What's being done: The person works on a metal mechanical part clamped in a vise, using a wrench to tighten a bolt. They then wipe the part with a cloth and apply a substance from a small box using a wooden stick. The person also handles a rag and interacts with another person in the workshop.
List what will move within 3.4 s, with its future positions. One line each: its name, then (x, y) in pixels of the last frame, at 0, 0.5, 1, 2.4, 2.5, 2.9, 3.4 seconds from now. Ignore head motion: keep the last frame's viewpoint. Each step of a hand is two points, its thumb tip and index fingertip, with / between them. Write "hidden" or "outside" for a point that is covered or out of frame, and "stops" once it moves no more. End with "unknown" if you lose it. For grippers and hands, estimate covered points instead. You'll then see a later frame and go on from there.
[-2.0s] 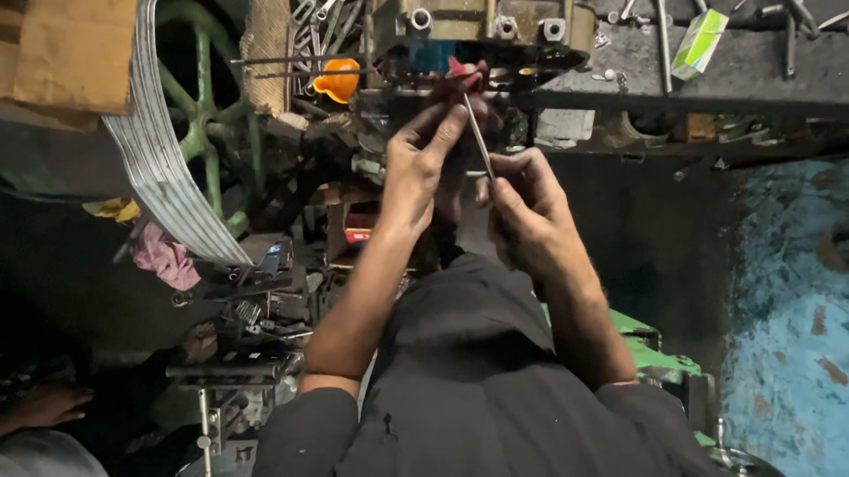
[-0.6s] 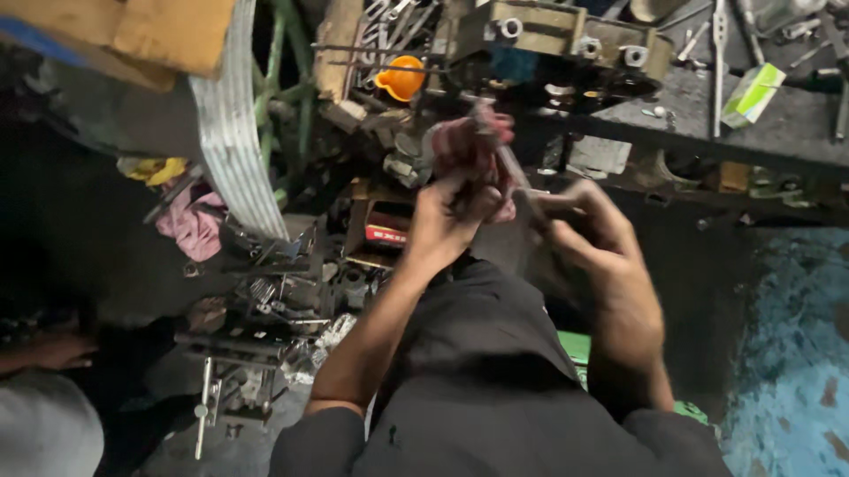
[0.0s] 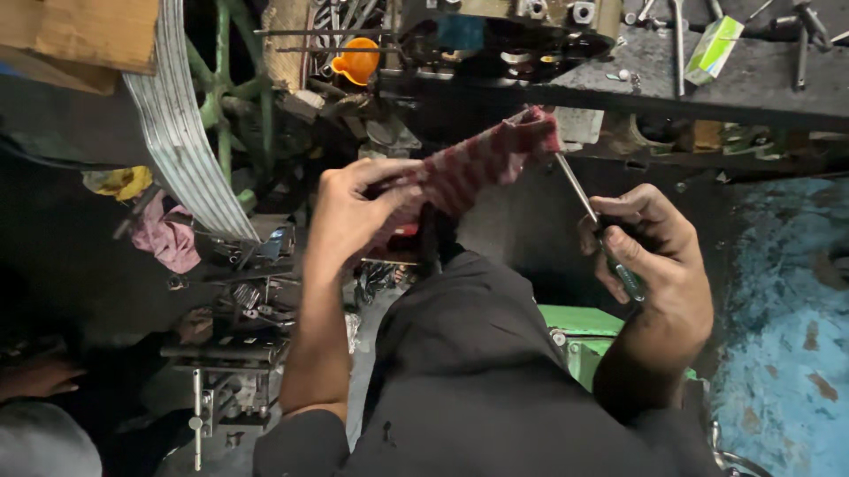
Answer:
red and white striped rag: (464, 170) (473, 158) (464, 80) (401, 116) (449, 135) (458, 105) (468, 69)
green-handled screwdriver: (597, 228) (519, 230) (500, 167) (503, 188) (528, 191) (515, 210) (500, 148)
left hand: (416, 193)/(409, 161) (464, 170)/(470, 146) (468, 109)/(479, 106) (387, 174)/(382, 162) (392, 160)/(389, 147) (475, 157)/(473, 142) (474, 85)/(482, 71)
right hand: (609, 230)/(601, 212) (526, 242)/(517, 221) (510, 166)/(502, 147) (509, 197)/(506, 176) (525, 205)/(523, 181) (516, 222)/(509, 202) (515, 135)/(500, 126)

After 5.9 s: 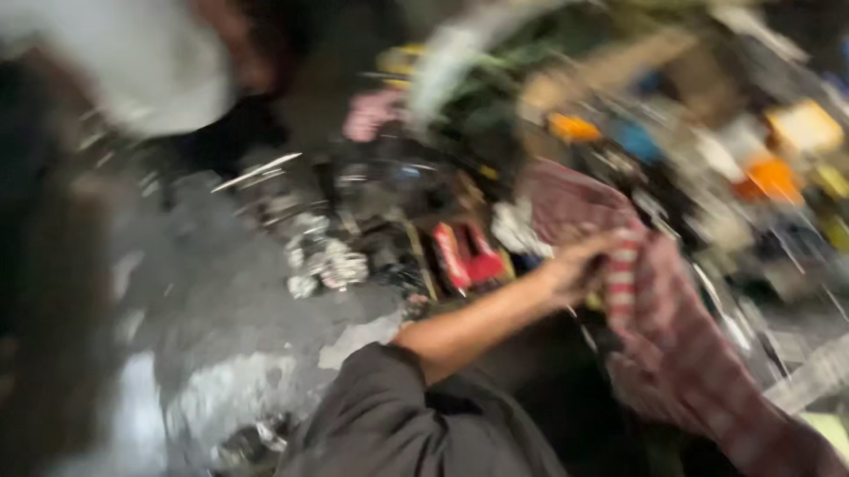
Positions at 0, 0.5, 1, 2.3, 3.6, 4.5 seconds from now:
red and white striped rag: (650, 305) outside hidden outside stops
small green and white box: (810, 457) (810, 457) (810, 457) (835, 458) (803, 452) (781, 445)
left hand: (612, 240)/(627, 240) outside unknown
right hand: (727, 445)/(724, 429) outside outside outside outside outside

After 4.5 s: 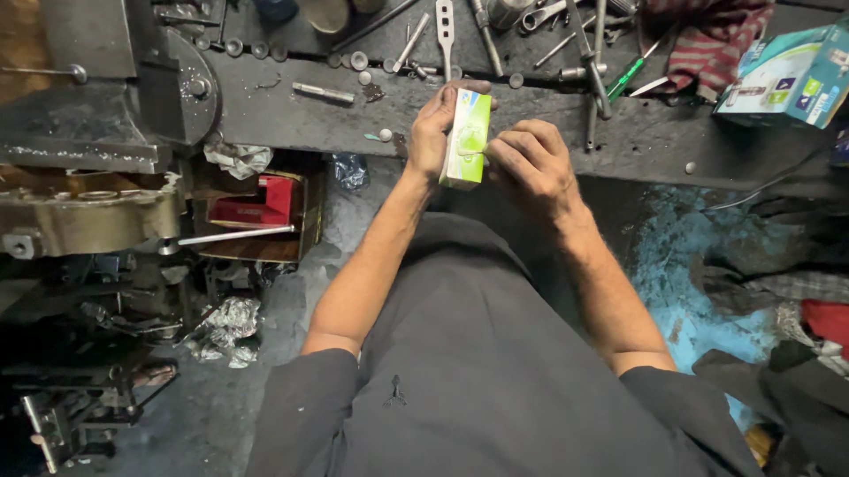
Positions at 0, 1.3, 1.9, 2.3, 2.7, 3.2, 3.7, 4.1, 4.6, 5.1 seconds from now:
small green and white box: (466, 138) (466, 141) (466, 140) (467, 142) (455, 134) (455, 133) (455, 152) (433, 209) (279, 283) (43, 306)
small wooden stick: (474, 151) (475, 160) (478, 152) (478, 153) (479, 147) (478, 147) (464, 179) (476, 235) (375, 181) outside
left hand: (448, 87)/(482, 87) (446, 89)/(483, 89) (448, 87)/(484, 88) (450, 91)/(486, 91) (431, 85)/(467, 84) (424, 85)/(460, 80) (432, 100)/(466, 100) (415, 153)/(453, 150) (239, 220)/(280, 211) outside/(15, 258)
right hand: (490, 166)/(491, 146) (498, 162)/(498, 146) (498, 165)/(496, 143) (496, 171)/(497, 148) (494, 159)/(501, 146) (489, 167)/(494, 152) (482, 189)/(481, 175) (492, 230)/(494, 225) (392, 187)/(401, 173) outside

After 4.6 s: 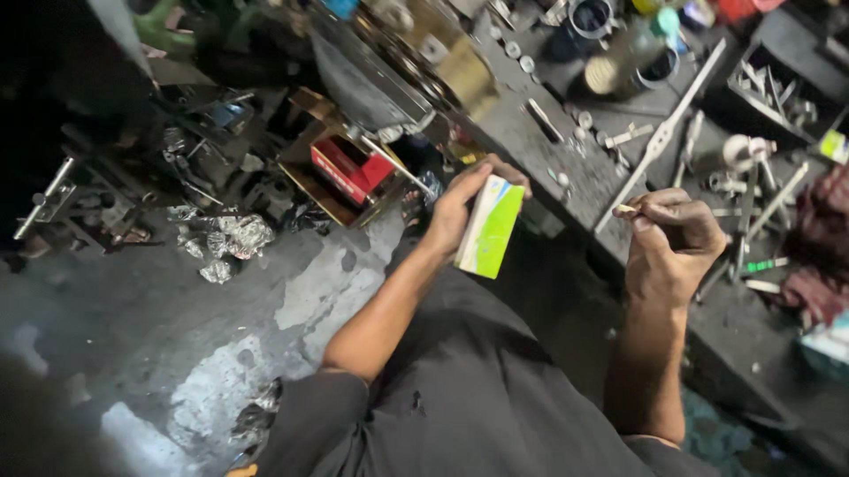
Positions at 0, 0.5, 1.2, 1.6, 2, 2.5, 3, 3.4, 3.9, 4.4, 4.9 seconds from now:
small green and white box: (490, 227) (315, 123) (346, 129) (349, 131) (347, 129) (346, 134) (345, 137) (351, 160) (358, 167) (352, 145) (346, 133)
small wooden stick: (626, 208) outside outside outside outside outside outside outside outside outside (392, 33)
left hand: (484, 165)/(512, 180) (274, 61)/(306, 71) (320, 75)/(351, 103) (322, 78)/(354, 108) (320, 76)/(353, 108) (320, 82)/(351, 111) (310, 87)/(343, 115) (312, 107)/(349, 127) (320, 117)/(359, 135) (314, 95)/(351, 120) (312, 76)/(346, 108)
right hand: (638, 220)/(655, 216) outside outside outside outside outside outside outside outside outside (421, 26)/(420, 3)

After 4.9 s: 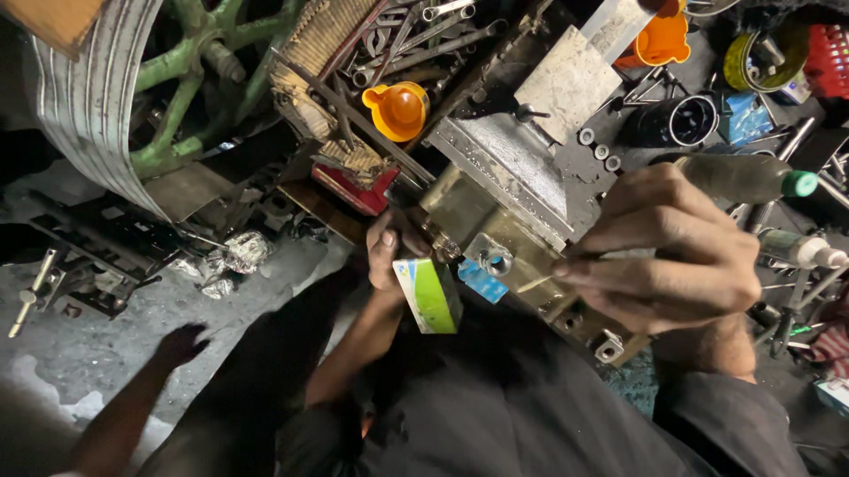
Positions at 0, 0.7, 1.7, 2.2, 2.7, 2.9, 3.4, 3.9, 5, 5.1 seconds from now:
small green and white box: (428, 295) (377, 304) (382, 315) (389, 311) (382, 313) stops
small wooden stick: (533, 284) (516, 271) (520, 261) (523, 249) (517, 247) (516, 247) (528, 256) (519, 274) (503, 270) (501, 267)
left hand: (385, 234)/(416, 247) (330, 236)/(361, 260) (333, 250)/(366, 269) (347, 246)/(376, 265) (335, 251)/(365, 270) (331, 251)/(364, 272) (331, 250)/(363, 267) (335, 246)/(363, 261) (339, 239)/(367, 255) (339, 238)/(367, 255)
right hand: (568, 272)/(579, 266) (544, 275)/(547, 258) (544, 240)/(543, 239) (544, 226)/(532, 217) (551, 232)/(514, 214) (542, 236)/(509, 218) (555, 241)/(529, 230) (543, 285)/(561, 273) (517, 287)/(540, 304) (521, 293)/(536, 302)

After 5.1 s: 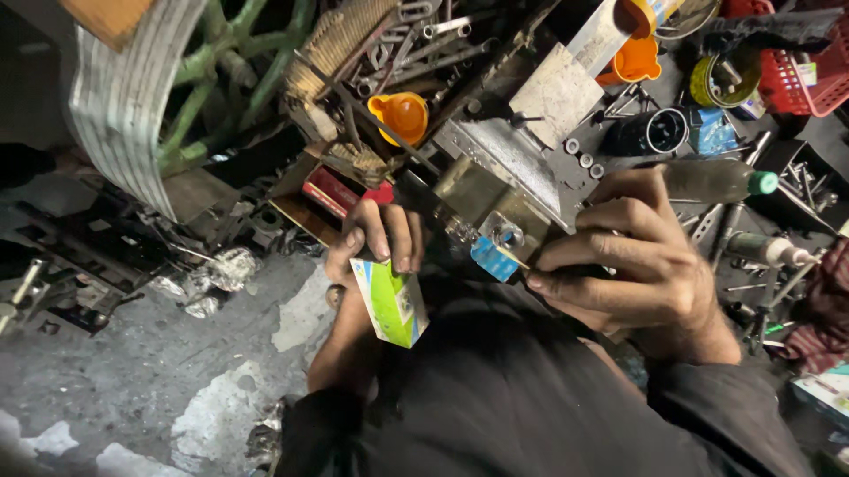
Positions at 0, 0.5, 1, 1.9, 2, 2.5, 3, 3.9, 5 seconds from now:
small green and white box: (391, 303) (340, 273) (341, 285) (361, 399) (365, 417) (374, 454) (368, 412) (349, 309) (361, 295)
small wooden stick: (511, 256) (510, 263) (525, 270) (517, 245) (514, 240) (516, 227) (534, 211) (501, 227) (540, 229)
left hand: (354, 235)/(379, 253) (282, 201)/(318, 224) (282, 217)/(317, 235) (281, 366)/(319, 368) (282, 388)/(319, 387) (284, 453)/(317, 442) (286, 390)/(318, 387) (296, 277)/(323, 280) (312, 257)/(340, 261)
right hand: (530, 280)/(546, 286) (537, 279)/(548, 283) (544, 276)/(551, 284) (540, 239)/(546, 236) (546, 229)/(546, 226) (557, 211)/(545, 206) (569, 186)/(560, 181) (561, 222)/(503, 219) (602, 230)/(547, 212)

